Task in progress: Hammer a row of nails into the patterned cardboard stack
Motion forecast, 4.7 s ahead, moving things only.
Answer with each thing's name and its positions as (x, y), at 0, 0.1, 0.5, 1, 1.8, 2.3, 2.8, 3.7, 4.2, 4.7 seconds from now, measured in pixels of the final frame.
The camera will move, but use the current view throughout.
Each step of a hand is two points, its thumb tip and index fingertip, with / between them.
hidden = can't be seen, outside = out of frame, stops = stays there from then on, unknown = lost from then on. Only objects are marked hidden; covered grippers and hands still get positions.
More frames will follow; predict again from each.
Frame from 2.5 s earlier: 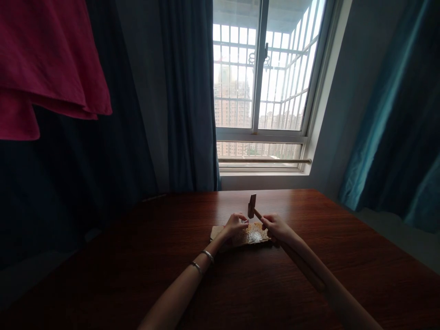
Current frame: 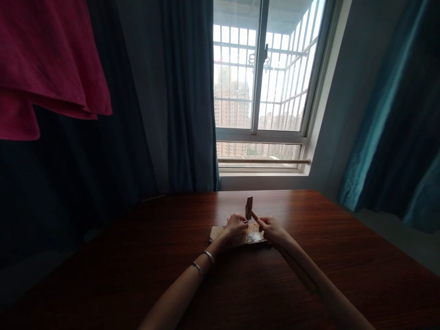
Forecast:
hammer with wooden handle: (256, 218) (256, 215) (257, 213) (256, 215) (258, 215) (259, 214) (260, 214) (260, 217) (263, 221) (264, 224)

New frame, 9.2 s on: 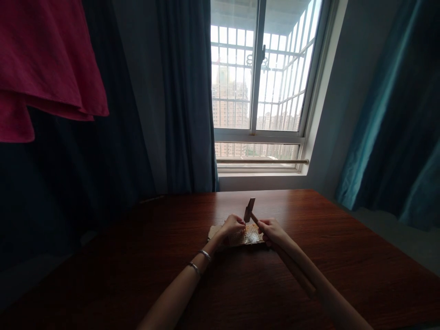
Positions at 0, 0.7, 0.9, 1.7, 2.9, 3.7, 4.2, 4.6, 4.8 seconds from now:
hammer with wooden handle: (255, 219) (254, 219) (255, 215) (286, 219) (292, 225) stops
left hand: (246, 227)/(246, 227) (246, 227)/(246, 227) (246, 227)/(246, 227) (246, 225)/(246, 221) (238, 235)/(242, 227) (242, 235)/(243, 231) (244, 227)/(243, 225) (245, 225)/(243, 223) (244, 223)/(242, 221)
right hand: (256, 219)/(260, 227) (255, 219)/(258, 227) (255, 218)/(257, 226) (284, 223)/(285, 226) (291, 228)/(292, 231) stops

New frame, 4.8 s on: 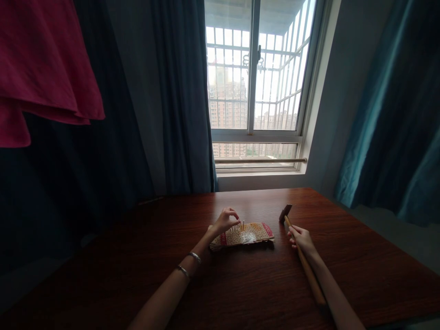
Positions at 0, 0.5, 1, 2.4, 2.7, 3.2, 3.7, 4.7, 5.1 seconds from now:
hammer with wooden handle: (287, 223) (287, 222) (288, 223) (262, 213) (250, 212) (250, 213) (250, 214) stops
right hand: (288, 227)/(288, 229) (287, 227)/(288, 229) (287, 227)/(287, 228) (263, 217)/(265, 223) (249, 214)/(251, 220) (250, 214)/(251, 221) (251, 217)/(252, 223) stops

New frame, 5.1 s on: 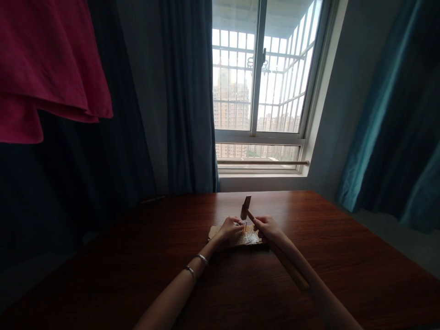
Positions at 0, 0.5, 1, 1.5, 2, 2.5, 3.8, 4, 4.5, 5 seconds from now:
hammer with wooden handle: (252, 217) (251, 220) (256, 215) (258, 217) (256, 219) (256, 218) (272, 223) (270, 222) (259, 218) (250, 219)
left hand: (244, 226)/(244, 226) (244, 226)/(243, 226) (245, 228)/(244, 226) (248, 227)/(247, 223) (248, 226)/(248, 225) (249, 226)/(247, 225) (231, 235)/(232, 224) (238, 230)/(238, 221) (241, 228)/(240, 226) (242, 226)/(240, 227)
right hand: (251, 219)/(252, 227) (251, 221)/(253, 229) (256, 217)/(258, 224) (259, 219)/(259, 225) (257, 221)/(259, 228) (257, 221)/(259, 229) (274, 226)/(274, 232) (271, 227)/(271, 232) (262, 222)/(262, 227) (250, 220)/(250, 227)

